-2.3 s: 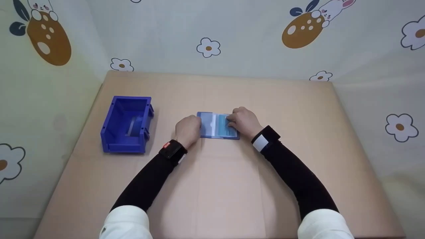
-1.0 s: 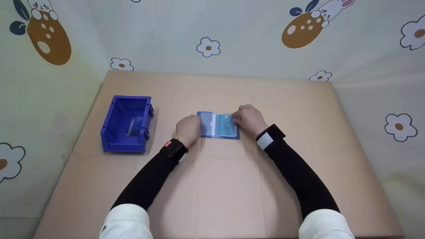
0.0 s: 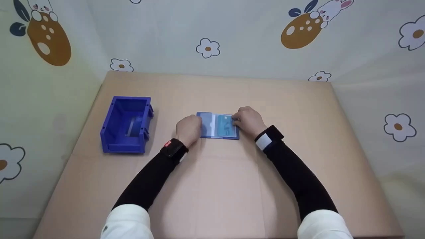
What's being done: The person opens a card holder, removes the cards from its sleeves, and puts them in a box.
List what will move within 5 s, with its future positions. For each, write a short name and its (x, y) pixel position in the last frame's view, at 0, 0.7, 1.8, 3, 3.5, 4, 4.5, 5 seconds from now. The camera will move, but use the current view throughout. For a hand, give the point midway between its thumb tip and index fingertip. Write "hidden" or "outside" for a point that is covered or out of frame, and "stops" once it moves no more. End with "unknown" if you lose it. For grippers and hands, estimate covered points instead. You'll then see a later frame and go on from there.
teal VIP card: (225, 125) (225, 125) (225, 126) (222, 125) (214, 123) (214, 119) (216, 111) (211, 106)
left hand: (194, 129) (211, 127) (213, 131) (208, 131) (202, 129) (201, 124) (201, 119) (192, 114)

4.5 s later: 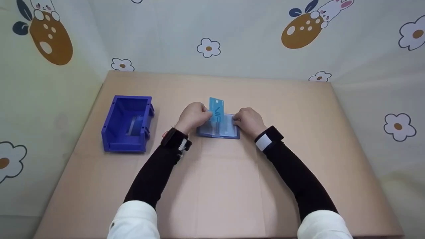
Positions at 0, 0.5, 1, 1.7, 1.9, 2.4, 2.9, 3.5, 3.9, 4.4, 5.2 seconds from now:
teal VIP card: (216, 110) (211, 105) (177, 97) (131, 101) (129, 109) (133, 122) (133, 128) stops
left hand: (201, 118) (193, 113) (160, 107) (114, 112) (112, 117) (113, 122) (116, 119) (131, 110) (153, 109) (179, 113) (199, 126)

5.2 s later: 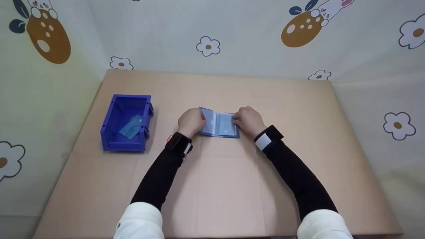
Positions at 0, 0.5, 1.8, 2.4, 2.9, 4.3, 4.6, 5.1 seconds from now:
left hand: (198, 125) (197, 126) (197, 125) (197, 126) (196, 126) (213, 131) (214, 130) (207, 128)
right hand: (231, 121) (231, 121) (226, 123) (222, 125) stops

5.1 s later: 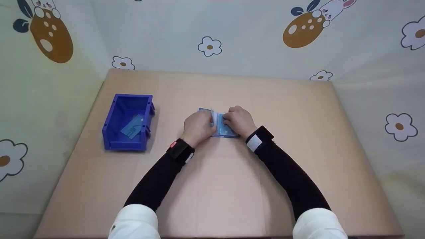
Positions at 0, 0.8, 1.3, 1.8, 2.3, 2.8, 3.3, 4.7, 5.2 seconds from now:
left hand: (208, 128) (195, 130) (195, 130) (195, 130) (195, 130) (195, 130) (197, 126) (214, 131) (216, 132)
right hand: (221, 123) (223, 124) (223, 124) (230, 122) stops

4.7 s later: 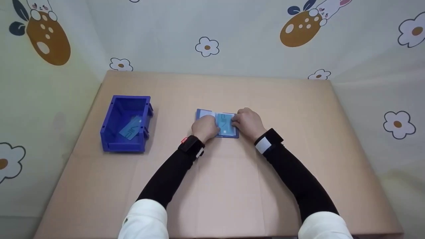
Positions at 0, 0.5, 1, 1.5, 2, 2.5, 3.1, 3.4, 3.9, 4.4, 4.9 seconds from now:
teal VIP card: (224, 124) (224, 124) (224, 124) (222, 124) (215, 122) (212, 118) (214, 105) (209, 100) (186, 99) (161, 100) (136, 101)
left hand: (212, 131) (214, 132) (213, 132) (208, 131) (202, 129) (199, 125) (195, 114) (189, 111) (167, 110) (143, 113) (120, 114)

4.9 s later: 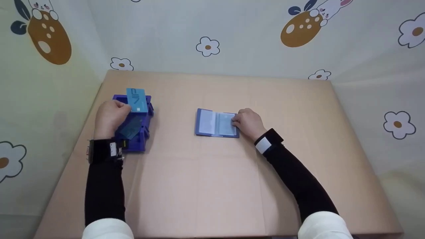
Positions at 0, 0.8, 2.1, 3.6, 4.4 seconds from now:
teal VIP card: (137, 100) (132, 110) (132, 125) stops
left hand: (121, 114) (115, 120) (130, 116) (198, 128) (199, 127)

